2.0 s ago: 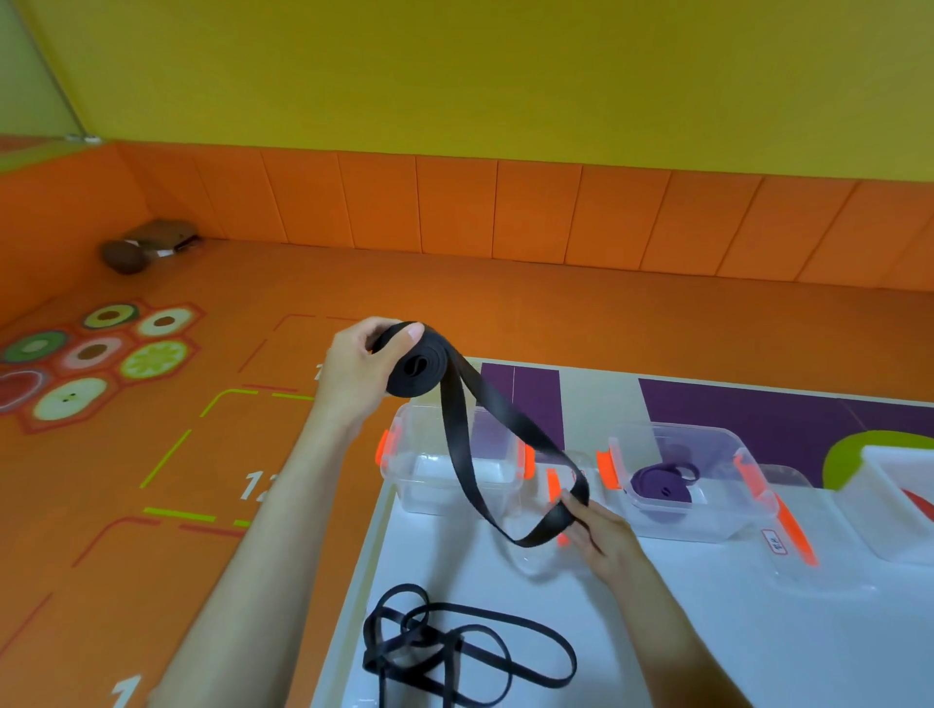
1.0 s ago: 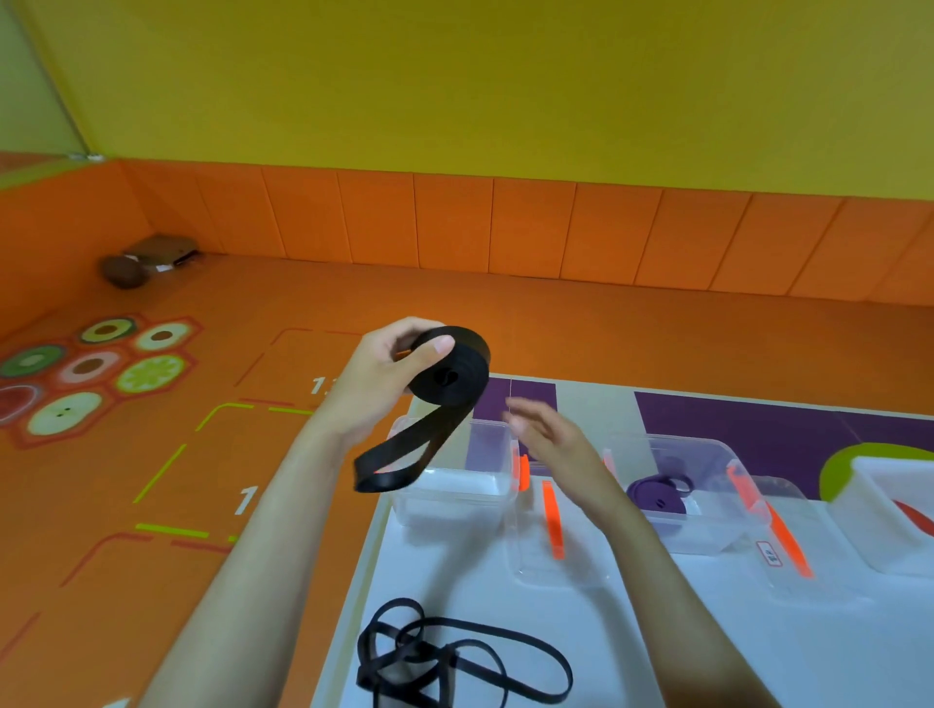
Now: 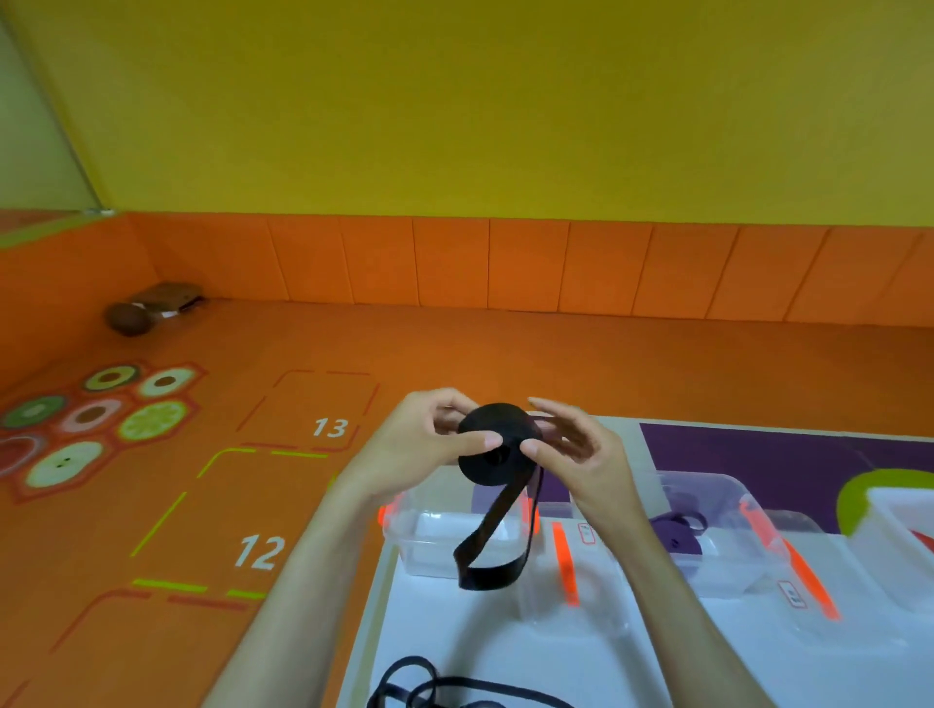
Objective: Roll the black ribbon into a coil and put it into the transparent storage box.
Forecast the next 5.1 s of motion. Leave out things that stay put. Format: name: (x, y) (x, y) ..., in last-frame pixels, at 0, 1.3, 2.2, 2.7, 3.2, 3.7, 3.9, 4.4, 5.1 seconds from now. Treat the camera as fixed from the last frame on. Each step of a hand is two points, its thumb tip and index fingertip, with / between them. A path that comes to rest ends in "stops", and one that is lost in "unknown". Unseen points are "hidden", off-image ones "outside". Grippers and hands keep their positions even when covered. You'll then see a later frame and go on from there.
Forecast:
black ribbon: (496, 445) (507, 458) (510, 473) (500, 473) (496, 489) (509, 487) (533, 523) (566, 498) (550, 532)
left hand: (496, 438)/(488, 425) (499, 462)/(491, 443) (502, 459)/(496, 446) (487, 448)/(484, 442) (490, 478)/(483, 460) (499, 485)/(490, 481) (528, 506)/(521, 500) (559, 486)/(549, 499) (547, 528)/(543, 547)
right hand: (527, 444)/(531, 407) (533, 459)/(536, 425) (536, 454)/(532, 433) (519, 452)/(524, 445) (518, 468)/(528, 466) (532, 476)/(543, 478) (551, 508)/(560, 502) (601, 483)/(594, 475) (588, 549)/(583, 526)

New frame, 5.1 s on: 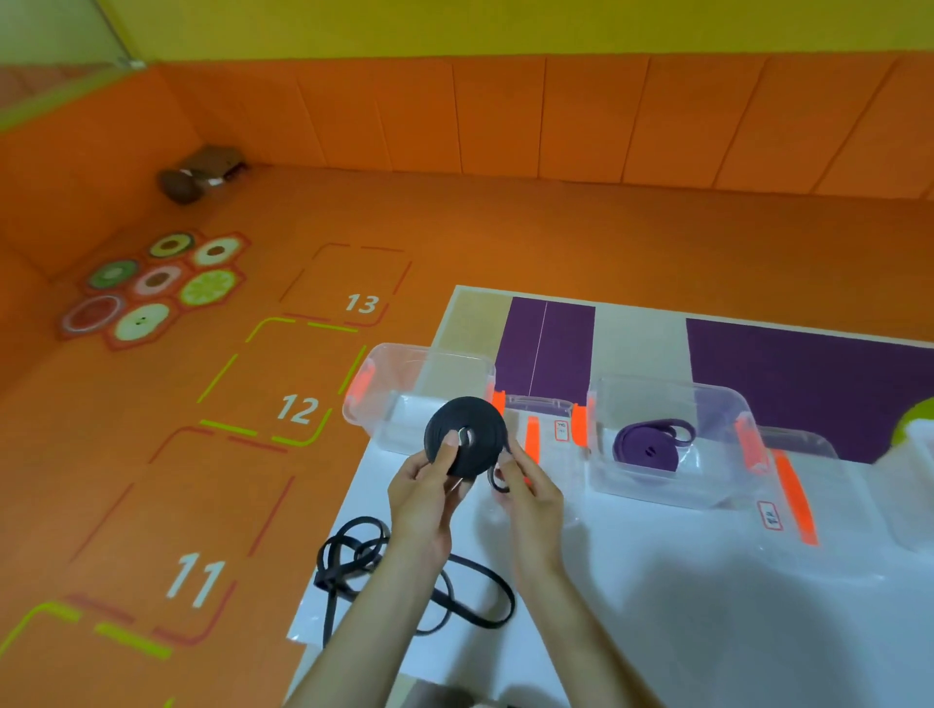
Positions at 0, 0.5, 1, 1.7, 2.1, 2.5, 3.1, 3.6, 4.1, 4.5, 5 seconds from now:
black ribbon: (466, 436) (334, 322) (341, 328) (377, 351) (384, 350) (330, 324) (263, 395) stops
black ribbon: (382, 563) (382, 563) (382, 563) (382, 563) (382, 563) (382, 563) (389, 580) (334, 518) (264, 503) (303, 431) (333, 407)
left hand: (455, 434)/(456, 450) (407, 403)/(388, 402) (370, 389)/(375, 395) (425, 416)/(427, 390) (425, 413)/(421, 393) (403, 383)/(405, 375) (356, 578)/(361, 545) (281, 467)/(284, 464) (273, 484)/(266, 448) (360, 472)/(362, 462) (339, 422)/(340, 406)
right hand: (502, 457)/(504, 434) (437, 417)/(447, 421) (432, 388)/(435, 383) (441, 405)/(441, 396) (442, 403)/(454, 397) (426, 398)/(426, 389) (437, 570)/(443, 551) (432, 524)/(443, 509) (387, 424)/(383, 420) (341, 387)/(334, 376) (433, 380)/(414, 369)

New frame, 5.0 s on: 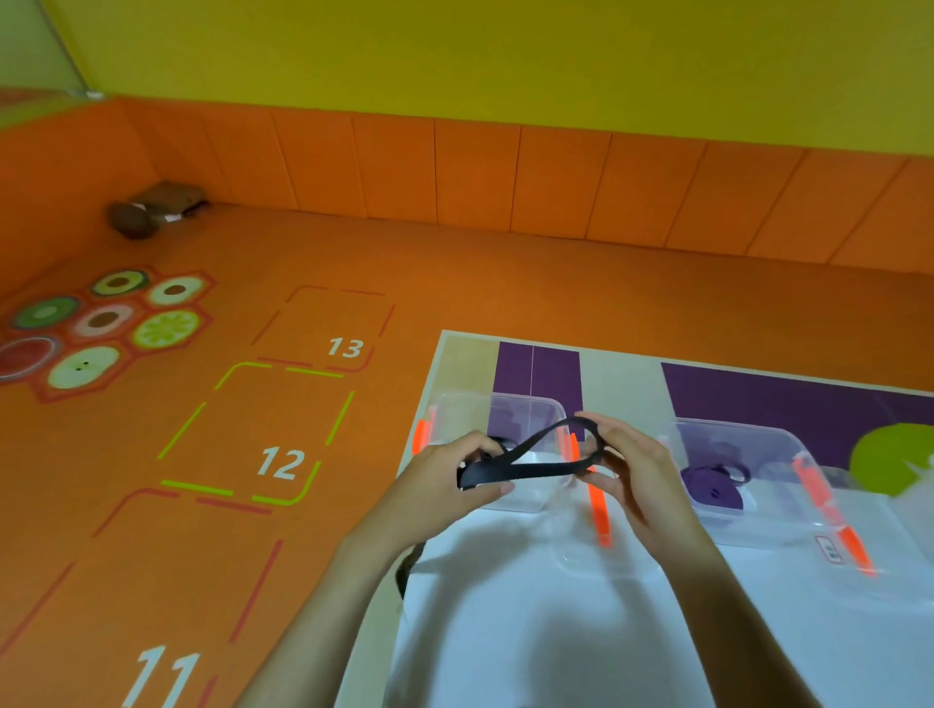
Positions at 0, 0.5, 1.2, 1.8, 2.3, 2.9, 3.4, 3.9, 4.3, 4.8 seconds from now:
black ribbon: (518, 464) (521, 423) (556, 335) (570, 376) (568, 379) (581, 357) (601, 356) (609, 343) (577, 366) (578, 378)
left hand: (509, 480)/(505, 463) (501, 430)/(506, 423) (513, 370)/(521, 387) (549, 393)/(564, 390) (562, 398)/(559, 415) (539, 372)/(525, 398) (579, 363)/(575, 362) (584, 339)/(583, 362) (574, 353)/(576, 361) (564, 341)/(575, 349)
right hand: (600, 432)/(577, 421) (593, 411)/(594, 393) (604, 371)/(605, 315) (627, 343)/(630, 312) (634, 352)/(642, 323) (608, 400)/(626, 346) (632, 365)/(645, 376) (625, 357)/(637, 346) (580, 395)/(613, 393) (582, 371)/(594, 369)

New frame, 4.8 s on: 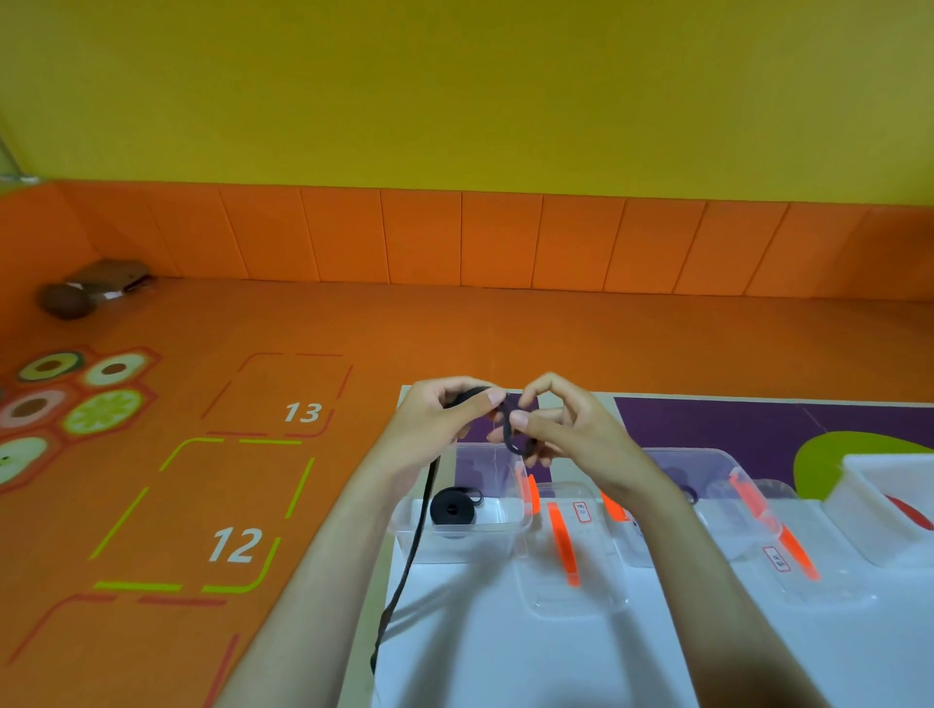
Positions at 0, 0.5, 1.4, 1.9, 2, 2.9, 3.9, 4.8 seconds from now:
black ribbon: (509, 422) (512, 417) (509, 414) (503, 406) (505, 406) (517, 384) (527, 420) (493, 437)
left hand: (496, 390)/(507, 396) (496, 407)/(495, 390) (492, 405)/(503, 388) (493, 411)/(483, 398) (495, 412)/(486, 402) (500, 386)/(498, 370) (503, 425)/(511, 402) (487, 431)/(487, 402)
right hand: (514, 414)/(526, 412) (522, 424)/(527, 417) (519, 418)/(519, 400) (514, 416)/(511, 409) (516, 419)/(515, 413) (512, 397)/(534, 379) (523, 418)/(519, 403) (506, 433)/(501, 412)

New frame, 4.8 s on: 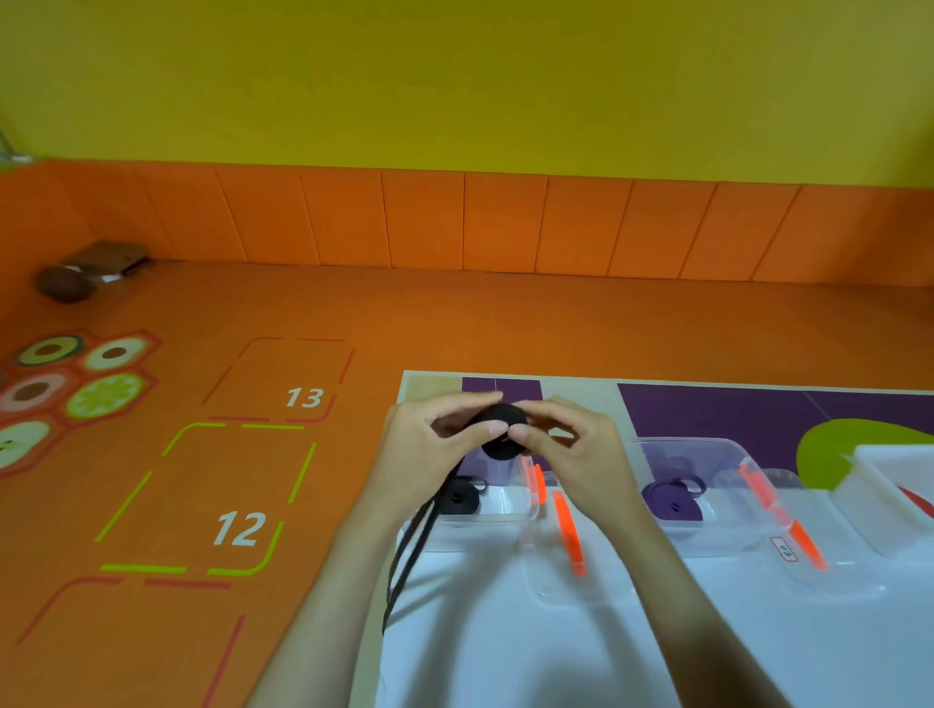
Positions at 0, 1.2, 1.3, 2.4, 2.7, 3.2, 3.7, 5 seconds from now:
black ribbon: (504, 431) (518, 432) (526, 405) (509, 437) (512, 426) (525, 429) (517, 433) (540, 416)
left hand: (497, 425)/(498, 394) (512, 426)/(495, 384) (520, 428)/(503, 388) (504, 423)/(503, 420) (498, 424)/(496, 413) (513, 427)/(508, 417) (507, 421)/(508, 410) (517, 417)/(514, 399)
right hand: (517, 427)/(513, 405) (534, 428)/(526, 407) (542, 406)/(542, 385) (531, 428)/(526, 414) (535, 425)/(533, 413) (535, 423)/(533, 403) (532, 418)/(524, 407) (560, 408)/(559, 389)

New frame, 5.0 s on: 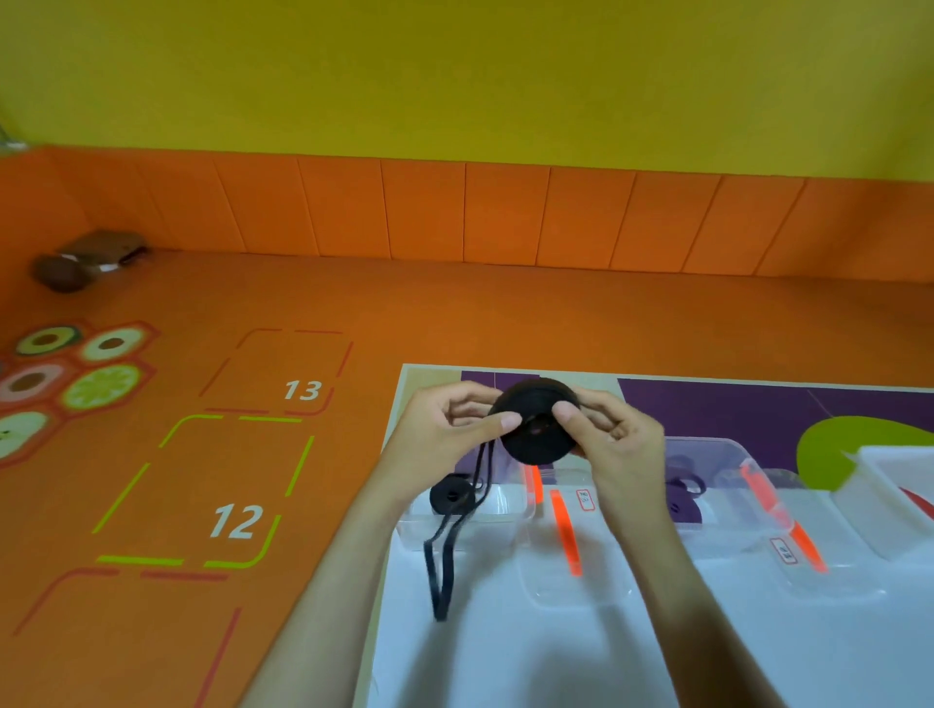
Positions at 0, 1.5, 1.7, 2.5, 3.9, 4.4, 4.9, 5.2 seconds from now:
black ribbon: (537, 420) (513, 425) (520, 423) (512, 434) (506, 456) (534, 440) (534, 443) (535, 451)
left hand: (513, 421)/(510, 402) (485, 418)/(487, 407) (491, 426)/(494, 415) (479, 423)/(478, 415) (486, 440)/(486, 430) (505, 442)/(500, 433) (502, 425)/(502, 415) (500, 447)/(501, 436)
right hand: (559, 412)/(558, 393) (544, 422)/(533, 413) (547, 411)/(533, 399) (532, 438)/(523, 426) (526, 468)/(516, 447) (562, 426)/(558, 404) (557, 440)/(551, 433) (556, 456)/(551, 443)

